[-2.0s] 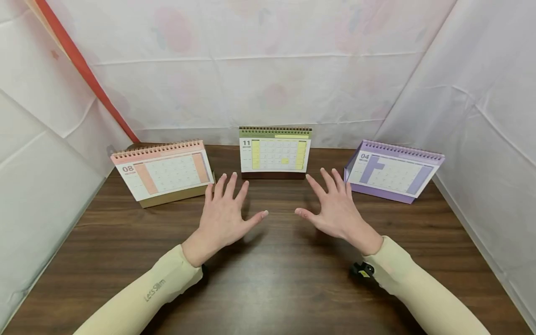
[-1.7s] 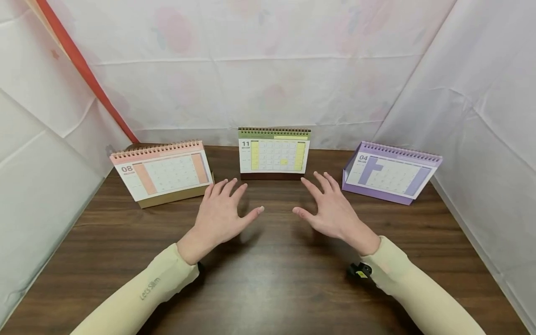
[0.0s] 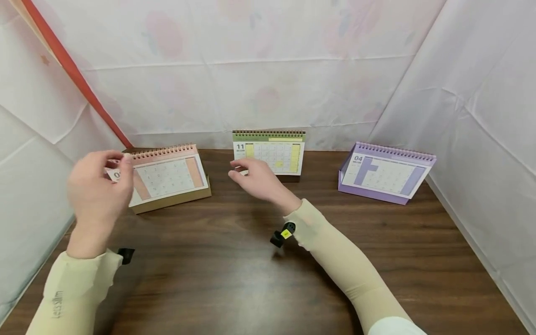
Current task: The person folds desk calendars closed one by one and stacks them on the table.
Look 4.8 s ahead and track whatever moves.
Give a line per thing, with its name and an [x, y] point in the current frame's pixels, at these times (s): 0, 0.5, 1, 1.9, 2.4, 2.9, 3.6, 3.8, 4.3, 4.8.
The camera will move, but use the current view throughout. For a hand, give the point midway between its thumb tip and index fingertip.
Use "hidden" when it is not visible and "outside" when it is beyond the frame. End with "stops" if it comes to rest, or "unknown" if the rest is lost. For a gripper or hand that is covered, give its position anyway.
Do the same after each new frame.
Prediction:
left hand: [115, 155] [85, 162] [96, 165] [97, 162] stops
right hand: [221, 169] [203, 159] [187, 153] [188, 151] [188, 149] [190, 151] stops

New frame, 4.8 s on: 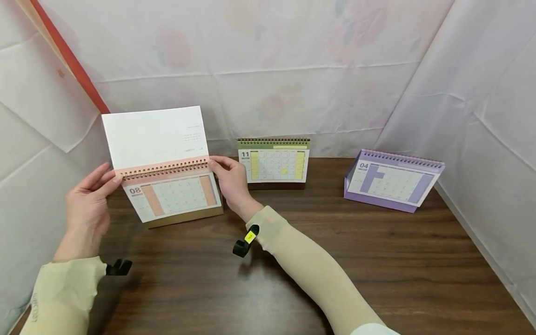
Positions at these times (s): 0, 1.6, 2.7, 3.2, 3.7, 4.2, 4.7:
left hand: [105, 168] [106, 177] [115, 186] [118, 183] [123, 183] stops
right hand: [199, 159] [199, 161] [199, 164] [203, 165] [202, 175] [204, 180] [210, 175]

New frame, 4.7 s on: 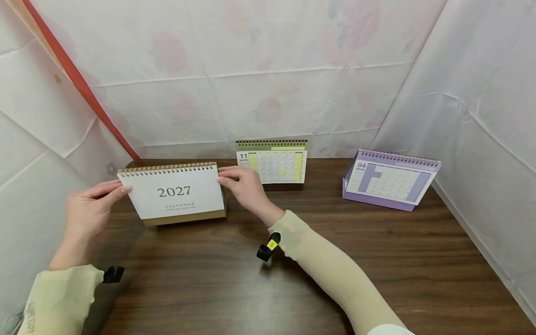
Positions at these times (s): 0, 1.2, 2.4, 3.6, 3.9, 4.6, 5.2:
pink-paged desk calendar with white cover and tan base: [175, 194] [263, 200] [283, 213] [283, 212] [283, 212] [283, 211] [281, 221]
left hand: [120, 185] [211, 191] [235, 209] [236, 227] [237, 229] [235, 225] [234, 223]
right hand: [208, 177] [302, 186] [320, 205] [314, 230] [314, 231] [315, 227] [311, 226]

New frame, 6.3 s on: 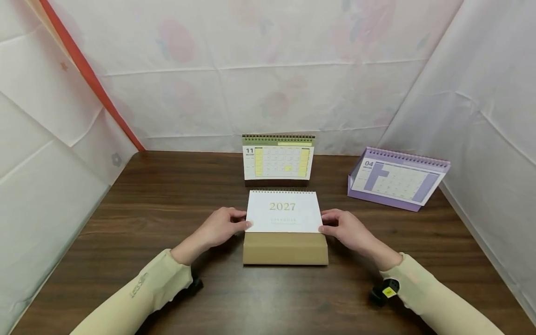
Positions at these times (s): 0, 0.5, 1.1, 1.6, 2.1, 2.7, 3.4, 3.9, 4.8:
left hand: [241, 220] [237, 223] [249, 244] [253, 255] [253, 255] [247, 249] [238, 226] [241, 223] [243, 221]
right hand: [311, 225] [315, 226] [307, 246] [298, 253] [297, 256] [301, 249] [316, 238] [316, 238] [313, 231]

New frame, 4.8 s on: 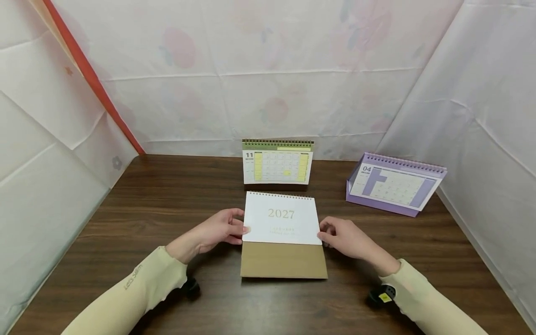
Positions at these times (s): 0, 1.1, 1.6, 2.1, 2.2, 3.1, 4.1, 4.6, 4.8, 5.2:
pink-paged desk calendar with white cover and tan base: [283, 234] [246, 231] [216, 228] [191, 230] [187, 229] [164, 231] stops
left hand: [242, 225] [204, 221] [171, 223] [147, 224] [144, 222] [145, 212] [226, 149] [237, 139] stops
right hand: [312, 235] [272, 231] [236, 229] [211, 230] [208, 231] [206, 229] [292, 167] [313, 146] stops

